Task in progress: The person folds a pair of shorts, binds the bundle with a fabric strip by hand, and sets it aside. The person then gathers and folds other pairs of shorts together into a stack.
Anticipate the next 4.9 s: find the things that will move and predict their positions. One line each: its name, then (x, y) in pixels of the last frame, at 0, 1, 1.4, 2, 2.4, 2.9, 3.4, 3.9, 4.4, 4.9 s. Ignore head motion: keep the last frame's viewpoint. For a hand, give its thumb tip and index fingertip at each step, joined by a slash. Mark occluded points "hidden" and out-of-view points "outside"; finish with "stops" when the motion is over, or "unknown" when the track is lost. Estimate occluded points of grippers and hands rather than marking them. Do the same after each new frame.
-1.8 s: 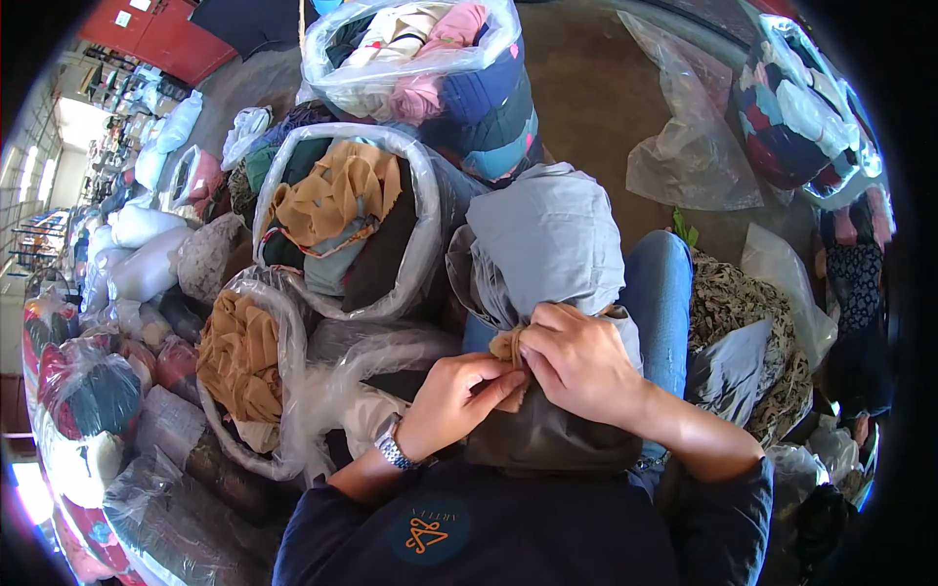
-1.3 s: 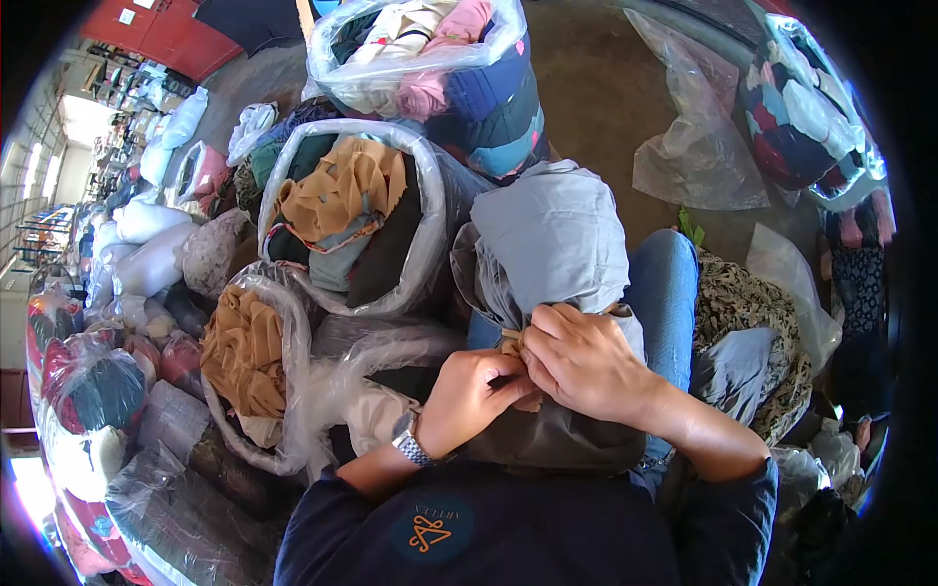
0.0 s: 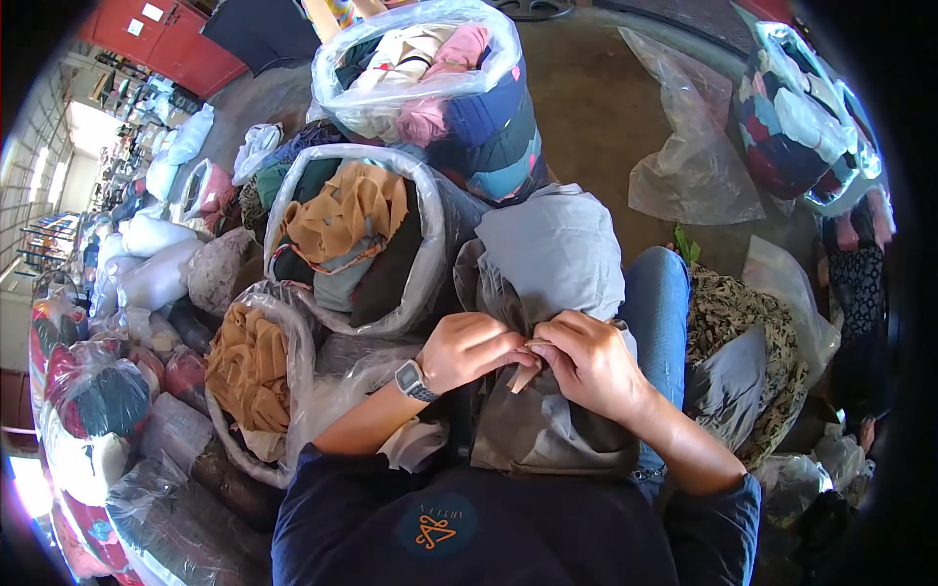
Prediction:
grey folded shorts bundle: (550, 308) (551, 316) (553, 313) (553, 311) (556, 305) (532, 302) (514, 304) (568, 317) (599, 336) (605, 340)
tan fabric strip: (523, 366) (520, 377) (523, 367) (535, 350) (546, 355) (539, 376) (540, 383) (574, 359) (603, 335) (605, 319)
left hand: (518, 355)/(514, 343) (506, 363)/(507, 357) (509, 361)/(514, 355) (526, 345)/(513, 350) (528, 353)/(522, 349) (520, 359)/(521, 352) (522, 360)/(517, 352) (545, 349)/(544, 342) (559, 338)/(556, 329) (578, 350)/(577, 326)
right hand: (546, 349)/(545, 340) (539, 373)/(547, 354) (541, 368)/(547, 351) (558, 354)/(557, 339) (552, 345)/(542, 333) (555, 334)/(543, 325) (548, 350)/(543, 341) (592, 350)/(586, 329) (630, 345)/(615, 319) (640, 362)/(658, 317)

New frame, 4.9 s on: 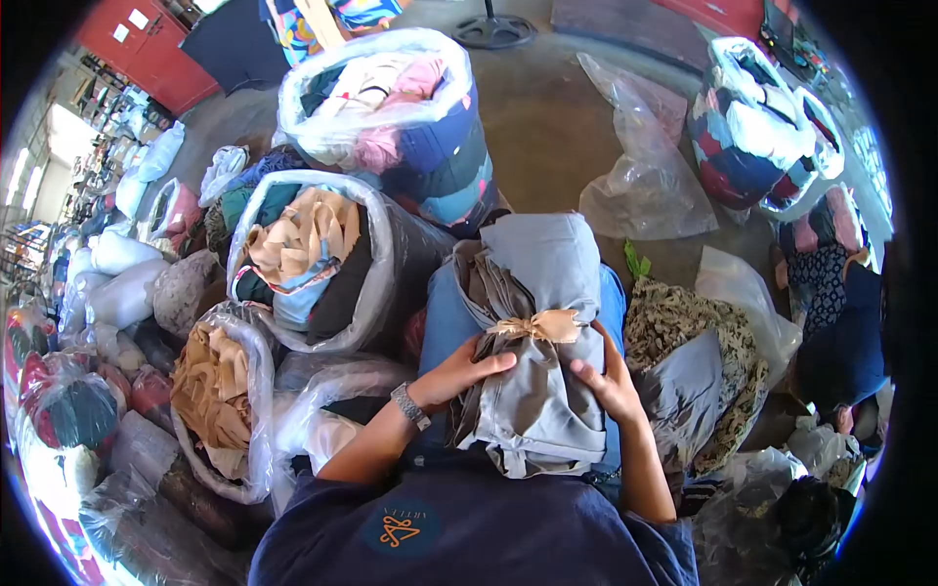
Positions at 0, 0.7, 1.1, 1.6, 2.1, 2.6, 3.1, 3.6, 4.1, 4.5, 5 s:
grey folded shorts bundle: (535, 344) (542, 361) (349, 237) (177, 121) (241, 137) hidden hidden hidden hidden hidden hidden
tan fabric strip: (539, 327) (558, 354) (339, 184) (178, 112) hidden hidden hidden hidden hidden hidden hidden
large clear plastic bag of dark clothes: hidden hidden hidden hidden hidden (745, 579) (745, 579) (745, 579) outside outside hidden
left hand: (510, 355)/(513, 335) (492, 392)/(506, 382) (327, 283)/(348, 268) (137, 166)/(137, 167) (437, 237)/(433, 218) (528, 270)/(533, 262) (526, 271)/(532, 264) (536, 276)/(539, 267) (531, 279)/(533, 274) (525, 275)/(527, 271) (528, 247)/(530, 250)
right hand: (575, 365)/(594, 324) (596, 411)/(606, 353) (640, 345)/(616, 247) (610, 244)/(597, 213) (616, 299)/(614, 279) (707, 441)/(713, 437) (627, 496)/(622, 504) (609, 492)/(606, 502) (696, 505)/(693, 508) (721, 509)/(723, 516) (800, 549)/(813, 540)

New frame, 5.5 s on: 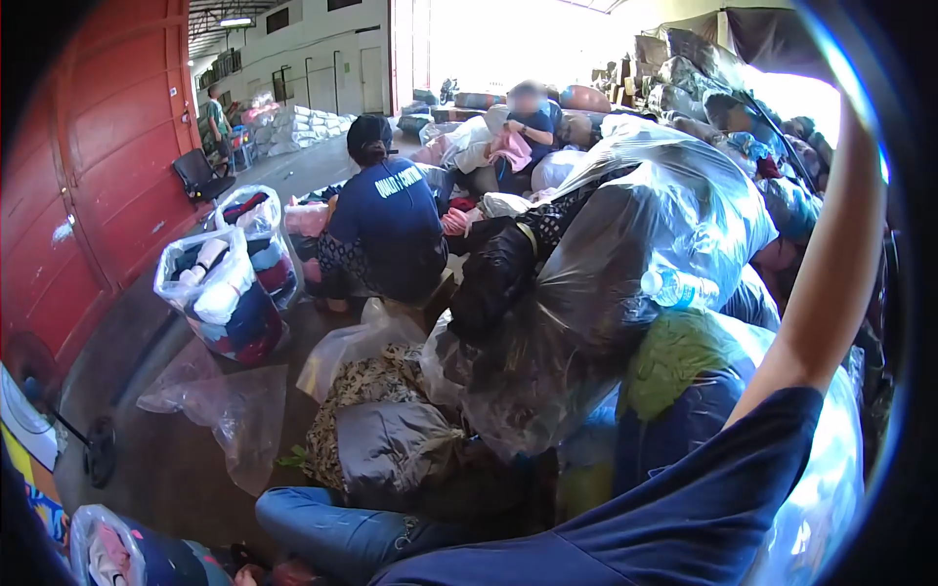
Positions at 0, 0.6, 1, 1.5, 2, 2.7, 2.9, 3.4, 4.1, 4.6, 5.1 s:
teal shorts: hidden hidden hidden hidden hidden hidden hidden hidden hidden (461, 233) (393, 376)
stack of maroon, navy and orange shorts: hidden hidden hidden hidden hidden hidden hidden hidden hidden (421, 290) (420, 337)
large clear plastic bag of dark clothes: (601, 286) (584, 283) (580, 287) (574, 291) (577, 297) (555, 288) (539, 276) (540, 297) (544, 304) (456, 365) (456, 365)
left hand: (238, 560)/(241, 558) (243, 566)/(246, 564) (244, 563)/(248, 561) (245, 568)/(248, 566) (244, 566)/(247, 564) (246, 565)/(249, 563) (243, 561)/(246, 558) (252, 560)/(254, 557) (245, 530)/(242, 527) (254, 534)/(251, 530) (260, 536)/(256, 531)

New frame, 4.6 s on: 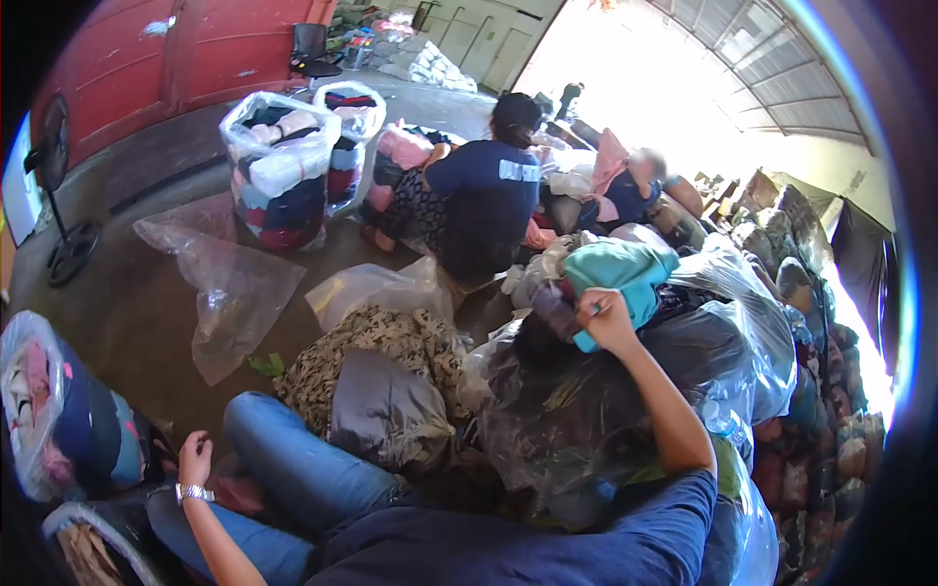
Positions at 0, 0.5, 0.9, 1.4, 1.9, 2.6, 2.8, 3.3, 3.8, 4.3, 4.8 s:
teal shorts: (619, 278) (462, 365) (373, 407) (372, 403) (305, 388) (190, 548) (162, 568) outside (169, 579) (175, 570) (179, 574)
stack of maroon, navy and orange shorts: (557, 305) (533, 347) (393, 365) (377, 375) (377, 375) (381, 415) (377, 420) (301, 443) (341, 428) (329, 422) (320, 420)
left hand: (207, 442)/(205, 434) (215, 448)/(211, 438) (209, 465)/(207, 459) (212, 468)/(214, 464) (199, 456)/(201, 450) (124, 549)/(122, 535) (115, 574)/(111, 560) outside outside (150, 582)/(136, 564) (148, 582)/(139, 567)
right hand: (585, 317)/(592, 318) (429, 439)/(432, 434) (386, 464)/(383, 439) (359, 453)/(374, 420) (323, 428)/(320, 423) (385, 382)/(411, 365) (380, 401)/(388, 389) (336, 522)/(303, 488) (367, 391)/(382, 387) (353, 387)/(350, 384) (297, 375)/(323, 367)

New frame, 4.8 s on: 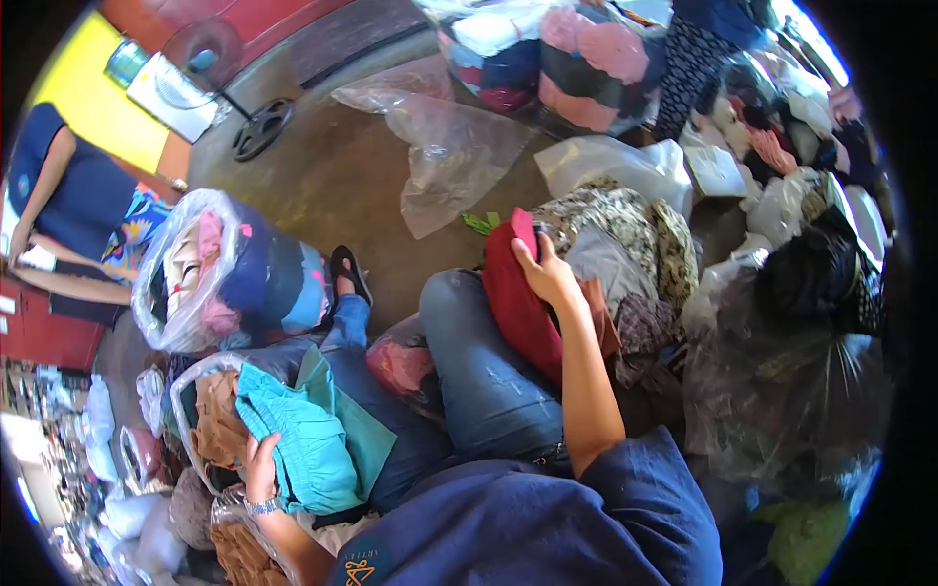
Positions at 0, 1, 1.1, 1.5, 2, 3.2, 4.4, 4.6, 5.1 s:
teal shorts: (311, 435) (165, 404) (165, 410) (318, 422) (254, 481) stops
stack of maroon, navy and orange shorts: (531, 300) (625, 236) (639, 247) (601, 293) (406, 363) (403, 374) (392, 377) (394, 375) (385, 377)
left hand: (273, 437)/(271, 421) (123, 423)/(111, 395) (160, 427)/(153, 403) (349, 472)/(343, 457) (331, 421)/(342, 401) (377, 422)/(417, 416) (412, 448)/(400, 415) (423, 457)/(398, 413) (389, 434)/(345, 407)
right hand: (516, 244)/(549, 239) (674, 217)/(698, 181) (680, 226)/(701, 193) (636, 234)/(657, 195) (433, 475)/(393, 447) (426, 456)/(382, 445) (419, 463)/(380, 451) (432, 444)/(396, 428) (429, 420)/(401, 416)

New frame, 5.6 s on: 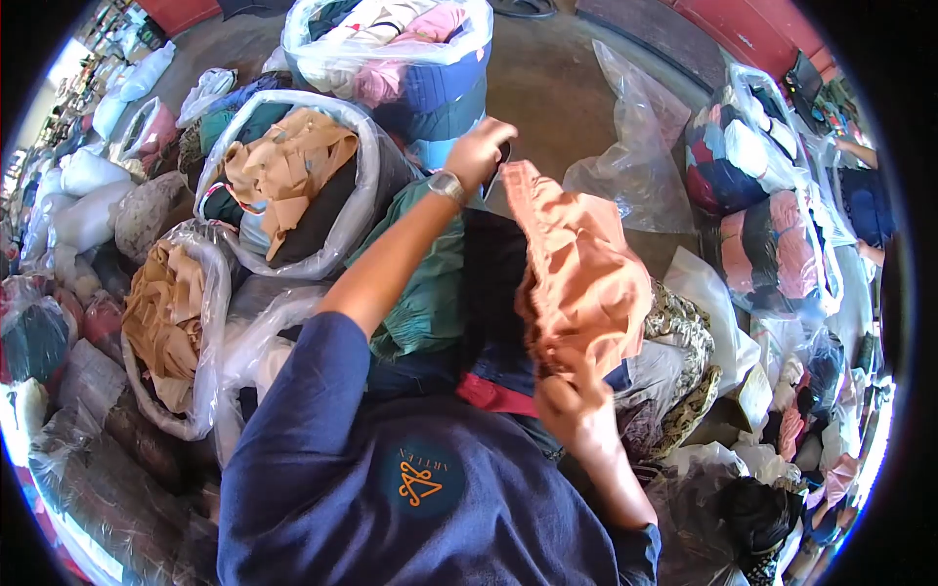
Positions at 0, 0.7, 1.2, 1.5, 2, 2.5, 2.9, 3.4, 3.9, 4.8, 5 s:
teal shorts: (422, 286) (422, 286) (422, 286) (422, 286) (444, 256) (457, 80) (637, 196) (701, 217) (699, 142) (700, 40) (685, 23)
stack of maroon, navy and orange shorts: (564, 286) (552, 293) (551, 302) (550, 290) (670, 274) (717, 283) (649, 382) (666, 315) (680, 262) (655, 147) (623, 123)
left hand: (500, 159)/(511, 151) (466, 387)/(466, 380) (475, 367)/(485, 375) (493, 382)/(516, 368) (390, 309)/(425, 288) (485, 7)/(466, 8) (658, 161)/(642, 128) (600, 219)/(643, 189) (588, 285)/(594, 191) (499, 19)/outside outside
right hand: (538, 389)/(543, 388) (486, 386)/(480, 350) (499, 412)/(505, 390) (541, 378)/(554, 363) (755, 278)/(794, 271) (792, 368)/(821, 312) (715, 406)/(718, 345) (749, 294)/(769, 259) (744, 194)/(771, 158) (773, 142)/(782, 115) (745, 113)/(753, 87)

